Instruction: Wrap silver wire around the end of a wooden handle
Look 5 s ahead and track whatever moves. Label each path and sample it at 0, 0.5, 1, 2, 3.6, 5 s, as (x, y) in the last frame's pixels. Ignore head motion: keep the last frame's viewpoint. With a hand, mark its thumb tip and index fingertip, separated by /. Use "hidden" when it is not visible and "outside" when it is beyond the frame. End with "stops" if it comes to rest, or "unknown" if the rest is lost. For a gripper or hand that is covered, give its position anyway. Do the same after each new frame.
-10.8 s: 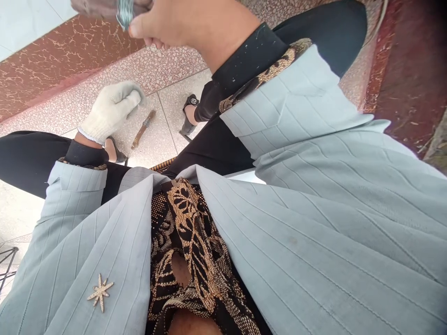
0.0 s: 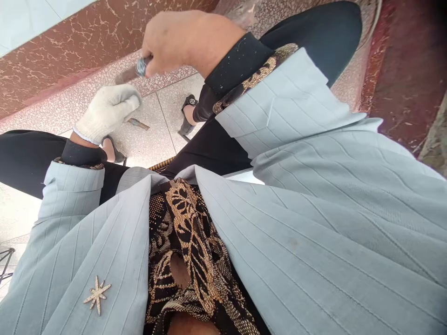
wooden handle wrapped with silver wire: (142, 66) (117, 37) (141, 77) (150, 88) (136, 43) (156, 24)
curved wooden stick: (133, 121) (123, 119) (121, 114) (122, 115) (126, 118) (134, 119)
left hand: (140, 103)/(131, 112) (123, 72)/(120, 86) (154, 109)/(151, 105) (131, 91)/(122, 102) (145, 102)/(132, 111) (143, 96)/(130, 106)
right hand: (152, 73)/(160, 74) (126, 52)/(143, 61) (121, 87)/(133, 92) (146, 95)/(154, 84) (143, 55)/(149, 62) (118, 89)/(137, 103)

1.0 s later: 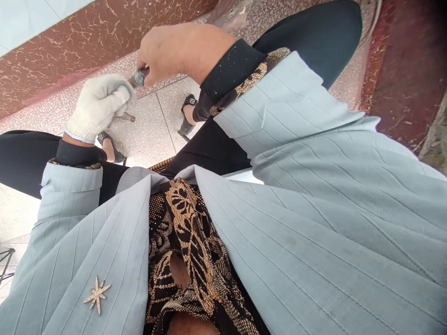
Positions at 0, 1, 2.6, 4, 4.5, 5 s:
wooden handle wrapped with silver wire: (140, 77) (149, 88) (135, 43) (155, 24) (138, 109) (142, 57)
curved wooden stick: (120, 114) (121, 116) (126, 118) (134, 119) (139, 124) (122, 117)
left hand: (153, 110)/(151, 105) (130, 91)/(121, 102) (144, 103)/(132, 112) (142, 96)/(130, 106) (134, 82)/(121, 98) (123, 84)/(124, 99)
right hand: (120, 88)/(133, 92) (146, 95)/(154, 84) (142, 56)/(148, 62) (117, 90)/(137, 103) (143, 103)/(152, 106) (149, 77)/(156, 67)

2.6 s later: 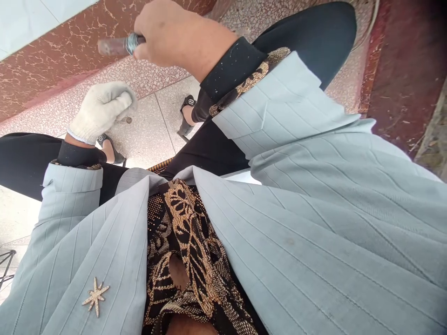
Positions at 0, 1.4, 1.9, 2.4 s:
wooden handle wrapped with silver wire: (133, 44) (153, 25) (137, 110) (141, 58)
curved wooden stick: (124, 119) (132, 120) (138, 125) (121, 118)
left hand: (143, 103)/(131, 112) (141, 97)/(129, 107) (132, 83)/(120, 98) (122, 85)/(122, 100)
right hand: (141, 56)/(147, 63) (116, 90)/(136, 104) (142, 104)/(151, 107) (147, 78)/(155, 68)

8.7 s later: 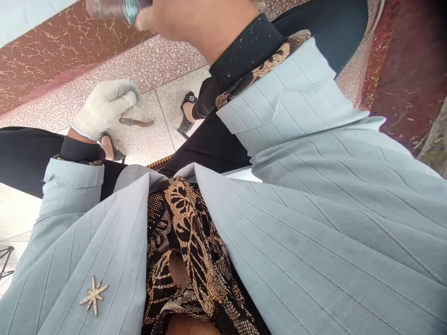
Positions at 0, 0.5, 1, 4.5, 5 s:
wooden handle wrapped with silver wire: hidden (121, 82) (141, 89) (156, 26) (149, 114)
curved wooden stick: (135, 123) (128, 124) (143, 113) (138, 121) (133, 115)
left hand: (135, 99)/(131, 103) (113, 78)/(114, 84) (116, 81)/(118, 87) (134, 96)/(133, 101) (120, 91)/(124, 95)

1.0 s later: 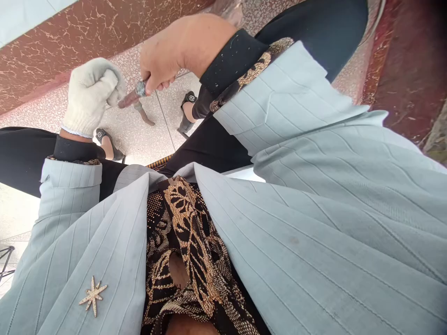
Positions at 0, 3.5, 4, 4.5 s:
wooden handle wrapped with silver wire: (141, 89) (155, 26) (149, 114) (139, 35)
curved wooden stick: (142, 114) (138, 121) (133, 115) (136, 124)
left hand: (115, 82)/(118, 88) (133, 97)/(133, 101) (120, 92)/(124, 96) (136, 103)/(134, 107)
right hand: (149, 94)/(161, 92) (120, 3)/(125, 22) (160, 106)/(157, 109) (144, 41)/(157, 65)

